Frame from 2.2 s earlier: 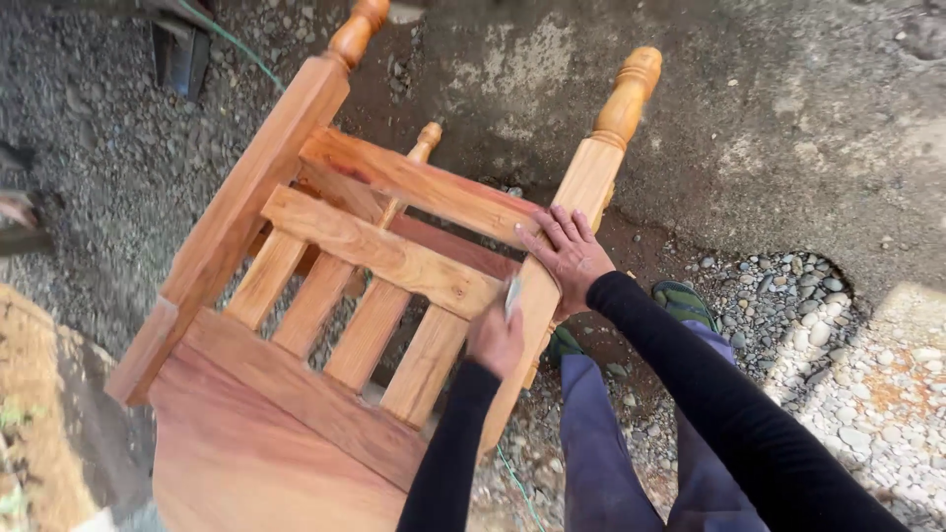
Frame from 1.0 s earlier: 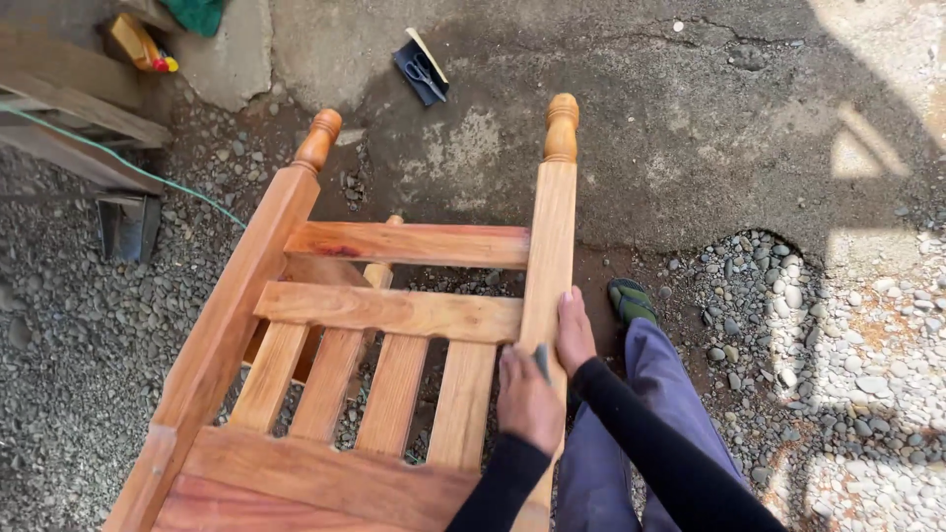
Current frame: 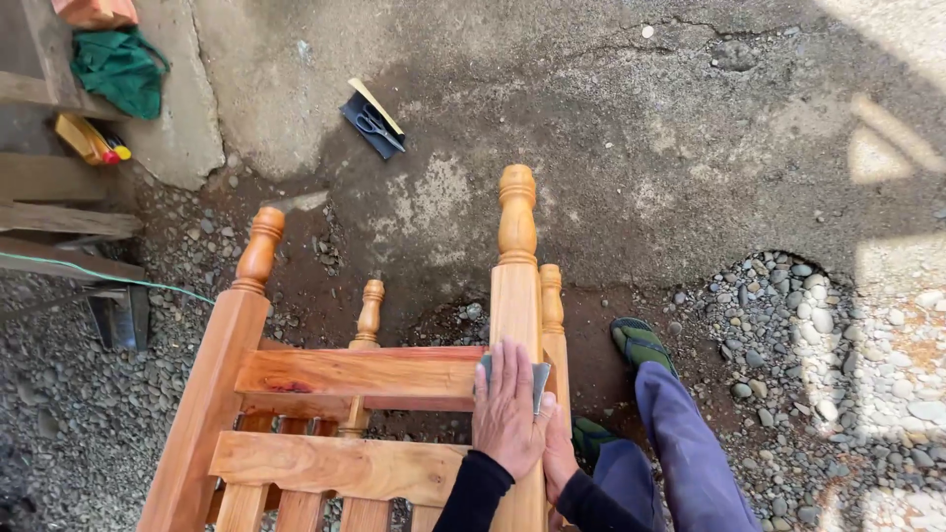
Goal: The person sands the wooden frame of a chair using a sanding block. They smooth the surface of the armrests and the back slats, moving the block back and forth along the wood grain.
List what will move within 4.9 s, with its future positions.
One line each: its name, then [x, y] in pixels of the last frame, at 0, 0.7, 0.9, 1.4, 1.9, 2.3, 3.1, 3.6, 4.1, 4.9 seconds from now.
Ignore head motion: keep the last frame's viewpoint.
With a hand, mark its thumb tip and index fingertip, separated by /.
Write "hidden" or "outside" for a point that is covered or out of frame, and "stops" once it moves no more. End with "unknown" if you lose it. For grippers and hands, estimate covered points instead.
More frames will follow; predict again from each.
small gray sanding pad: [517, 381] [505, 380] [510, 291] [501, 265] [492, 266] [487, 283] [491, 285] [506, 271] [522, 319] outside
left hand: [548, 390]/[513, 341] [512, 377]/[496, 358] [517, 296]/[508, 290] [505, 268]/[506, 285] [494, 270]/[500, 288] [490, 284]/[500, 310] [493, 286]/[504, 306] [510, 272]/[513, 283] [538, 339]/[525, 311] outside
right hand: [558, 405]/[532, 398] [533, 413]/[546, 392] [534, 405]/[543, 388] [537, 412]/[547, 395] [535, 415]/[546, 396] [531, 414]/[541, 394] [536, 421]/[546, 401] [540, 419]/[549, 400] [564, 393]/[556, 390] outside

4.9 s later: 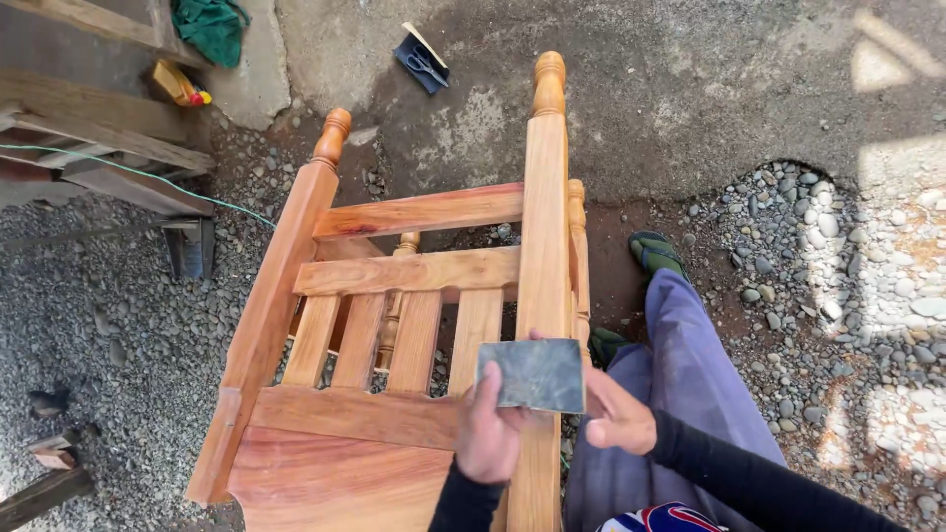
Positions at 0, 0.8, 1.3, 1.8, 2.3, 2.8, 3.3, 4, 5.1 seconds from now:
small gray sanding pad: [532, 375] [557, 219] [576, 210] [580, 206] [575, 191] [576, 196] [587, 184] [596, 201] [597, 158]
left hand: [487, 368]/[514, 357] [461, 282]/[437, 261] [469, 259]/[461, 268] stops
right hand: [590, 422]/[543, 342] [552, 236]/[563, 203] [578, 216]/[575, 191] [581, 208]/[576, 185] [575, 199]/[572, 169] [577, 205]/[572, 178] [582, 178]/[581, 170] [593, 197]/[586, 183] [606, 153]/[584, 148]

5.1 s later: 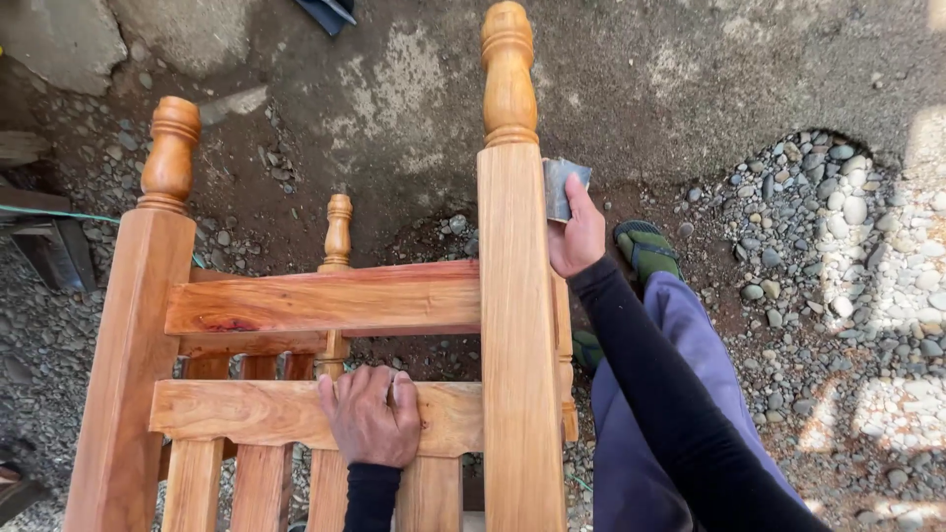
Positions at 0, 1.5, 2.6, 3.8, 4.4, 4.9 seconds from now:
small gray sanding pad: [565, 189] [588, 196] [530, 500] [540, 403] [549, 375] outside
left hand: [404, 377]/[396, 386] [409, 377]/[397, 379] [422, 376]/[386, 347] [470, 515]/[391, 469] [473, 528]/[392, 479] [482, 526]/[401, 475]
right hand: [577, 185]/[545, 171] [588, 185]/[540, 186] outside/[519, 502] [543, 436]/[525, 391] [550, 408]/[523, 396] outside/[573, 493]

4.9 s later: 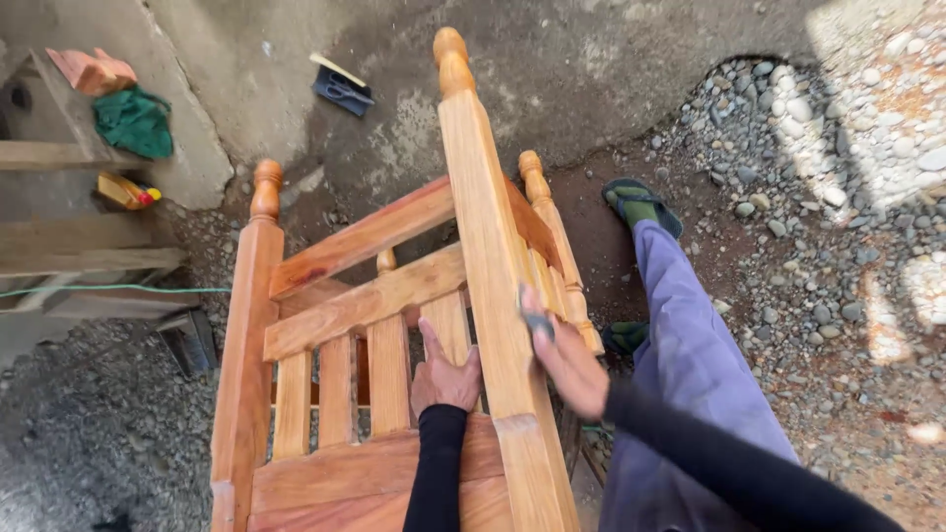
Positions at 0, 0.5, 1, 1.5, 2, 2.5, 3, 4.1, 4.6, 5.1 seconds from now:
small gray sanding pad: [535, 318] [501, 255] [482, 113] [510, 227] [549, 331] [542, 301] [539, 268] [533, 267] [515, 200] [504, 154]
right hand: [539, 324]/[527, 290] [508, 285]/[503, 238] [478, 133]/[483, 104] [517, 257]/[507, 217] [550, 340]/[538, 315] [548, 311]/[533, 307] [539, 278]/[532, 254] [536, 280]/[524, 254] [515, 207]/[507, 182] [504, 159]/[497, 157]

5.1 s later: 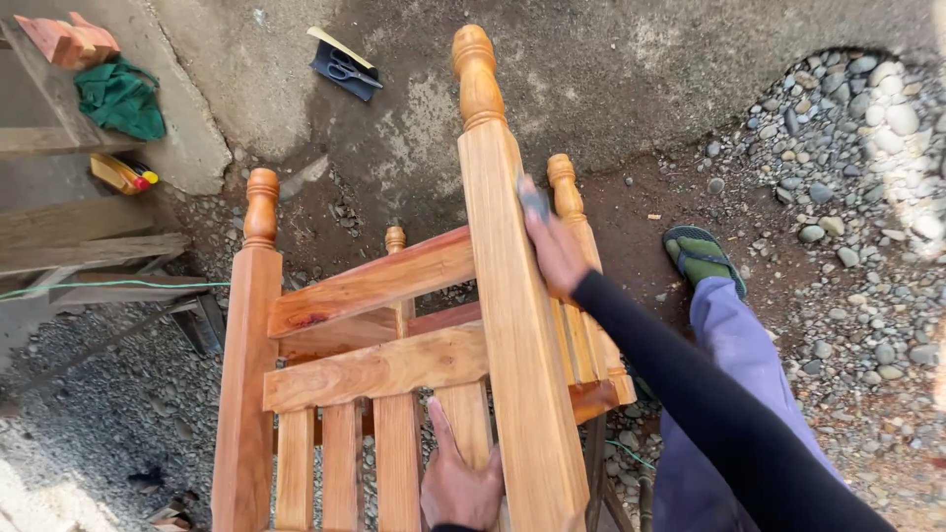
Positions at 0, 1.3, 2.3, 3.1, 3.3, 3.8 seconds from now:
small gray sanding pad: [532, 202] [601, 429] [573, 362] [589, 422] [558, 263] [531, 272]
left hand: [505, 444]/[420, 394] [520, 436]/[443, 386] [503, 418]/[427, 369] [508, 423]/[429, 378] stops
right hand: [533, 214]/[522, 201] [600, 455]/[588, 392] [575, 383]/[557, 340] [589, 442]/[570, 385] [558, 281]/[541, 257] [545, 305]/[528, 266]

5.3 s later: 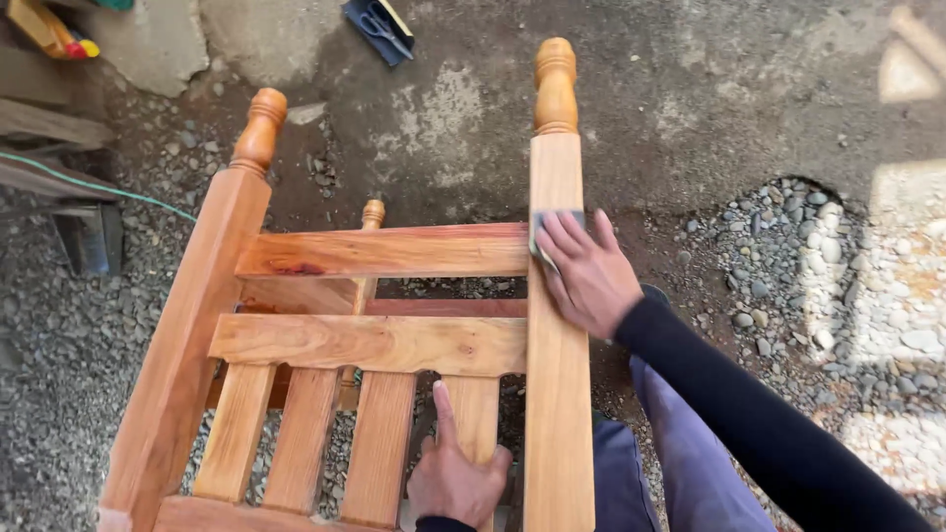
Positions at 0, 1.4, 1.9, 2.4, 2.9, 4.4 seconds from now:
small gray sanding pad: [553, 236] [561, 417] [552, 391] [532, 327] [544, 177] [583, 358]
left hand: [503, 455]/[428, 379] [484, 417]/[439, 377] [487, 415]/[443, 377] [485, 416]/[440, 378] [480, 424]/[438, 385] [478, 413]/[436, 383]
right hand: [553, 279]/[542, 229] [564, 498]/[546, 446] [548, 436]/[538, 386] [541, 366]/[520, 324] [539, 208]/[534, 174] [586, 378]/[560, 365]

